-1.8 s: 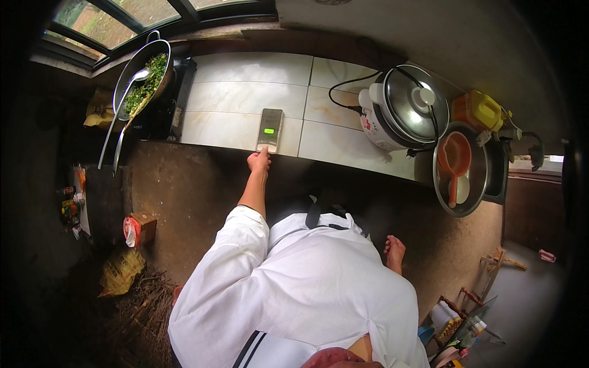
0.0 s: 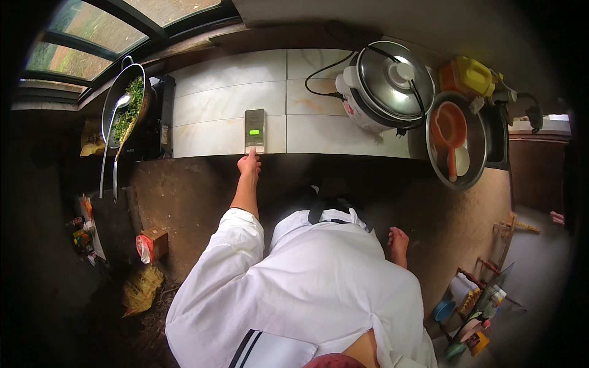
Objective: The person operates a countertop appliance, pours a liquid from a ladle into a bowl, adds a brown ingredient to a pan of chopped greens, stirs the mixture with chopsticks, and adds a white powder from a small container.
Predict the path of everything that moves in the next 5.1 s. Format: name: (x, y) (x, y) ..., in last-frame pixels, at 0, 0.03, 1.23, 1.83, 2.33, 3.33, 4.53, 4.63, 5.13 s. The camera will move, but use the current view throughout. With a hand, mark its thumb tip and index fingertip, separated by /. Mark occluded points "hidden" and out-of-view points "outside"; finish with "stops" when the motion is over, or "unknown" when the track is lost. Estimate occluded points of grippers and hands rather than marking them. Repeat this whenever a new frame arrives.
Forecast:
left hand: (255, 147)/(255, 155) (254, 147)/(255, 155) (315, 197)/(307, 191) (267, 170)/(250, 156) (264, 162)/(247, 148) (369, 179)/(368, 171) (446, 164)/(432, 151) (449, 163)/(433, 149) (446, 159)/(434, 153)
right hand: (393, 228)/(390, 230) (393, 228)/(390, 231) (445, 221)/(442, 222) (437, 218)/(435, 221) (433, 220)/(431, 223) (469, 190)/(466, 189) (459, 171)/(456, 171) (463, 175)/(460, 175) (468, 192)/(465, 193)

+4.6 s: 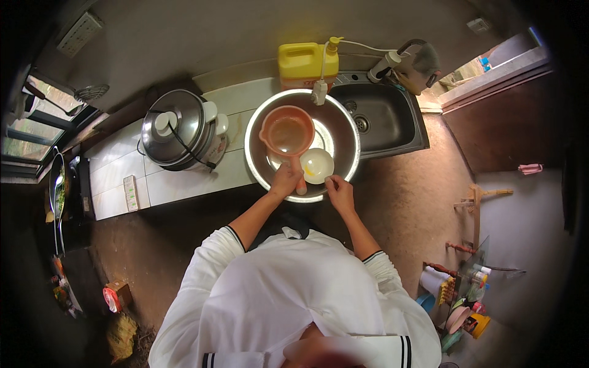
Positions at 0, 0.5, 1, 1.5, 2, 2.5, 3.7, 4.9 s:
orange plastic ladle: (288, 136) (286, 136) (288, 131) (284, 140) (275, 151) (265, 165) (287, 151) (280, 149)
left hand: (303, 172)/(287, 162) (302, 168)/(292, 166) (301, 162)/(293, 159) (295, 176)/(283, 175) (278, 190)/(269, 186) (267, 206)/(258, 203) (290, 192)/(280, 193) (280, 190)/(269, 190)
right hand: (327, 179)/(328, 180) (350, 194)/(348, 197) (352, 192)/(350, 195) (350, 187)/(348, 190) (347, 192)/(345, 196) (351, 204)/(349, 205) (380, 170)/(378, 173) (376, 174)/(374, 178)

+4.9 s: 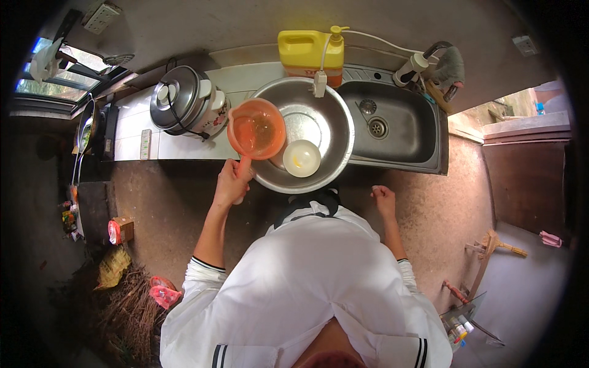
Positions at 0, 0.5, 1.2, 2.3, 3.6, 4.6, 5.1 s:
orange plastic ladle: (256, 134) (269, 145) (276, 154) (278, 150) (283, 150) stops
left hand: (252, 173)/(243, 171) (258, 186)/(249, 185) (262, 195)/(253, 188) (263, 194)/(253, 186) (262, 194)/(253, 183) (259, 193)/(250, 181) (257, 192)/(249, 180)

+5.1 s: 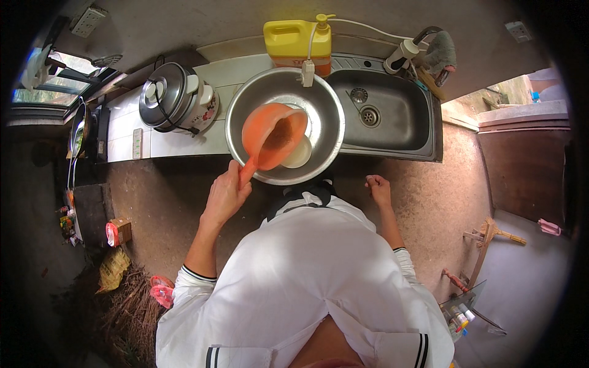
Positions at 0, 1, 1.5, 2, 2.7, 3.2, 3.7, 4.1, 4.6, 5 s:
orange plastic ladle: (272, 139) (273, 137) (274, 135) (274, 135) (275, 135) (276, 135) (275, 134) (275, 130) (272, 126) (272, 124)
left hand: (248, 184)/(239, 173) (246, 183)/(237, 170) (245, 182)/(237, 169) (243, 183)/(236, 169) (243, 183)/(236, 168) (243, 183)/(236, 168) (241, 183)/(235, 168) (240, 180)/(234, 166) (238, 179)/(231, 165) (237, 178)/(229, 165)
right hand: (368, 176)/(367, 180) (368, 171)/(366, 174) (318, 161)/(308, 154) (307, 160)/(289, 154) (303, 157)/(288, 153) (303, 157)/(288, 152) (300, 154)/(285, 150) (299, 152)/(286, 147) (299, 149)/(282, 142) (298, 147)/(282, 140)

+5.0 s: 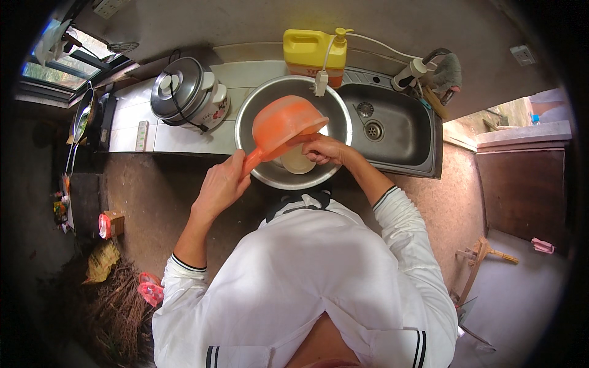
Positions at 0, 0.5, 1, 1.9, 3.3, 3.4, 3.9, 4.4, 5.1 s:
left hand: (247, 177)/(240, 163) (250, 177)/(243, 163) (249, 180)/(243, 167) (249, 185)/(243, 173) stops
right hand: (307, 153)/(290, 146) (307, 155)/(291, 147) (307, 158)/(291, 151) (306, 161)/(291, 153) (304, 163)/(308, 160) (304, 163)/(309, 161) (305, 163)/(290, 155) (305, 162)/(290, 155) (303, 161)/(310, 160)

